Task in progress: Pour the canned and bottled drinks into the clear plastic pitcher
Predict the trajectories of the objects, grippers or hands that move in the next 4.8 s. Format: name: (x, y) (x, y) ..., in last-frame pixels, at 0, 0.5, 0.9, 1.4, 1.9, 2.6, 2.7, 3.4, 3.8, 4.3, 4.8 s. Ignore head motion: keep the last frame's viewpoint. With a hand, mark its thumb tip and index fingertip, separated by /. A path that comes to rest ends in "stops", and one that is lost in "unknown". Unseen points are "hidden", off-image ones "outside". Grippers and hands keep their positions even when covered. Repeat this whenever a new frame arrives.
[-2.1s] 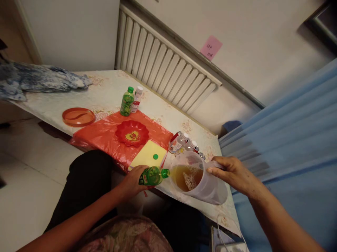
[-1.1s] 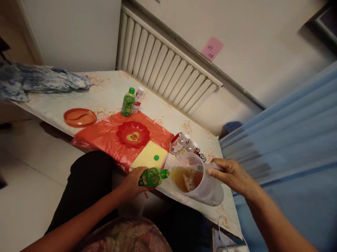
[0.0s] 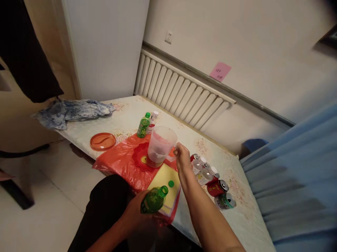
green tea bottle: (153, 200) (152, 199) (154, 200) (158, 202) (167, 207) (172, 208) (173, 208) (182, 204) (189, 201) (199, 202) (200, 203)
green bottle cap: (171, 183) (171, 183) (171, 183) (177, 179) (186, 197) (193, 202) (195, 202) (204, 198) (200, 190) (209, 194) (210, 195)
left hand: (154, 212)/(156, 193) (150, 212)/(154, 190) (151, 214)/(155, 191) (156, 216)/(158, 192) (166, 221)/(169, 197) (167, 222)/(172, 200) (168, 222)/(173, 200) (179, 218)/(182, 194) (187, 215)/(188, 192) (194, 213)/(198, 194) (197, 215)/(198, 197)
right hand: (178, 144)/(178, 151) (172, 146)/(169, 152) (175, 175)/(176, 170) (176, 183)/(174, 177) (188, 202)/(180, 193) (191, 206)/(185, 198) (193, 206)/(187, 198) (199, 206)/(198, 185) (192, 214)/(197, 191) (195, 210)/(199, 195) (195, 206)/(203, 198)

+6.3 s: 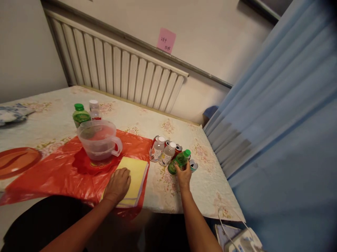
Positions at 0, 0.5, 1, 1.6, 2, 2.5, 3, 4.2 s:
right hand: (176, 164)/(183, 158) (173, 170)/(179, 167) (174, 170)/(179, 166) (174, 170)/(179, 168) (174, 170)/(179, 167) (175, 170)/(179, 167) (174, 170)/(178, 167) (174, 181)/(174, 180)

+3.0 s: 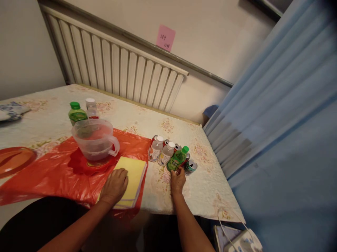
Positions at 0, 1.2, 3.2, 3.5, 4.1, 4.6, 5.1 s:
green tea bottle: (76, 115) (76, 115) (32, 133) (15, 163) (102, 203) (106, 223) (104, 228)
green bottle cap: (75, 105) (75, 105) (28, 111) outside (110, 164) (121, 179) (121, 182)
left hand: (127, 176)/(128, 175) (124, 179)/(127, 177) (55, 137)/(42, 134) (46, 161)/(41, 154) (112, 203)/(112, 181) (115, 224)/(122, 194) (116, 226)/(121, 196)
right hand: (173, 170)/(177, 167) (172, 182)/(172, 181) unknown

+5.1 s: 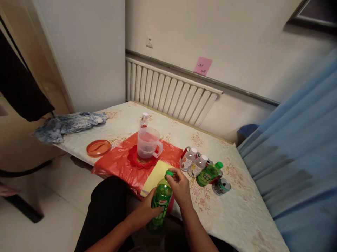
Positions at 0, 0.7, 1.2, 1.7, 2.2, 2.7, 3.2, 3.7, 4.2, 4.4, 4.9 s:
clear plastic pitcher: (148, 144) (148, 144) (148, 144) (145, 144) (166, 142) (199, 182) (210, 198) (212, 202) (214, 203) stops
green tea bottle: (160, 203) (143, 198) (141, 197) (138, 199) (142, 200) (157, 195) (164, 196) (165, 199) (166, 200) stops
left hand: (163, 209)/(165, 188) (146, 199)/(145, 184) (143, 200)/(144, 184) (139, 208)/(143, 187) (141, 207)/(146, 184) (155, 208)/(158, 184) (160, 209)/(164, 186) (162, 212)/(166, 190) stops
right hand: (167, 176)/(168, 171) (164, 178)/(163, 171) (163, 157)/(164, 154) (156, 140)/(157, 147) (182, 136)/(184, 146) (218, 169)/(226, 182) (227, 186)/(238, 197) (224, 190)/(235, 200) stops

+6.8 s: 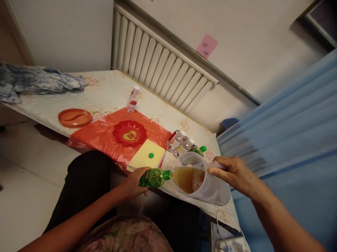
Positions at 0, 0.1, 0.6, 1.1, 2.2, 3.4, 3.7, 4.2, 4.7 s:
clear plastic pitcher: (201, 179) (201, 179) (201, 179) (200, 179) (199, 178) (146, 124) (135, 122) (132, 117) (134, 120)
green tea bottle: (154, 178) (154, 178) (153, 179) (153, 178) (152, 179) (138, 173) (134, 172) (133, 172) (132, 171)
left hand: (146, 188)/(152, 170) (146, 188)/(152, 170) (145, 188)/(152, 171) (146, 189)/(152, 171) (146, 190)/(151, 171) (136, 185)/(140, 166) (130, 185)/(137, 165) (128, 185)/(135, 164) (127, 183)/(134, 163)
right hand: (207, 168)/(219, 176) (207, 168)/(218, 176) (206, 169)/(217, 176) (205, 169)/(216, 176) (203, 169)/(215, 176) (166, 120)/(165, 128) (153, 119)/(151, 125) (149, 115)/(147, 121) (155, 128)/(153, 131)

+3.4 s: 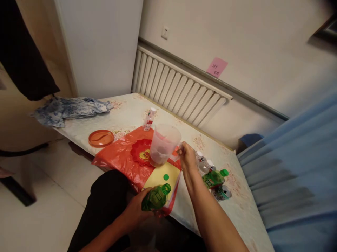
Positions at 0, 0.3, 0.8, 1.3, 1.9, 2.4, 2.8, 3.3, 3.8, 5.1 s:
clear plastic pitcher: (164, 145) (153, 142) (150, 137) (152, 140) stops
green tea bottle: (155, 198) (151, 197) (150, 196) (149, 195) (152, 193) (159, 195) (161, 197) (165, 198) (175, 195) (186, 195)
green bottle cap: (166, 177) (166, 177) (166, 177) (166, 177) (166, 176) (177, 180) (177, 187) (180, 186) (190, 184) (196, 182)
left hand: (154, 213)/(158, 189) (147, 212)/(154, 188) (145, 212)/(153, 186) (144, 210)/(151, 186) (149, 208)/(152, 185) (156, 210)/(159, 187) (158, 212)/(162, 189) (163, 213)/(167, 189) (173, 209)/(176, 187) (183, 208)/(186, 184)
right hand: (184, 142)/(183, 149) (170, 139)/(169, 146) (166, 136)/(164, 142) (172, 148)/(170, 151) (167, 178)/(165, 175) (178, 185)/(173, 178) (177, 192)/(173, 185) (180, 193)/(178, 185) (189, 189)/(189, 182) (187, 205)/(190, 186)

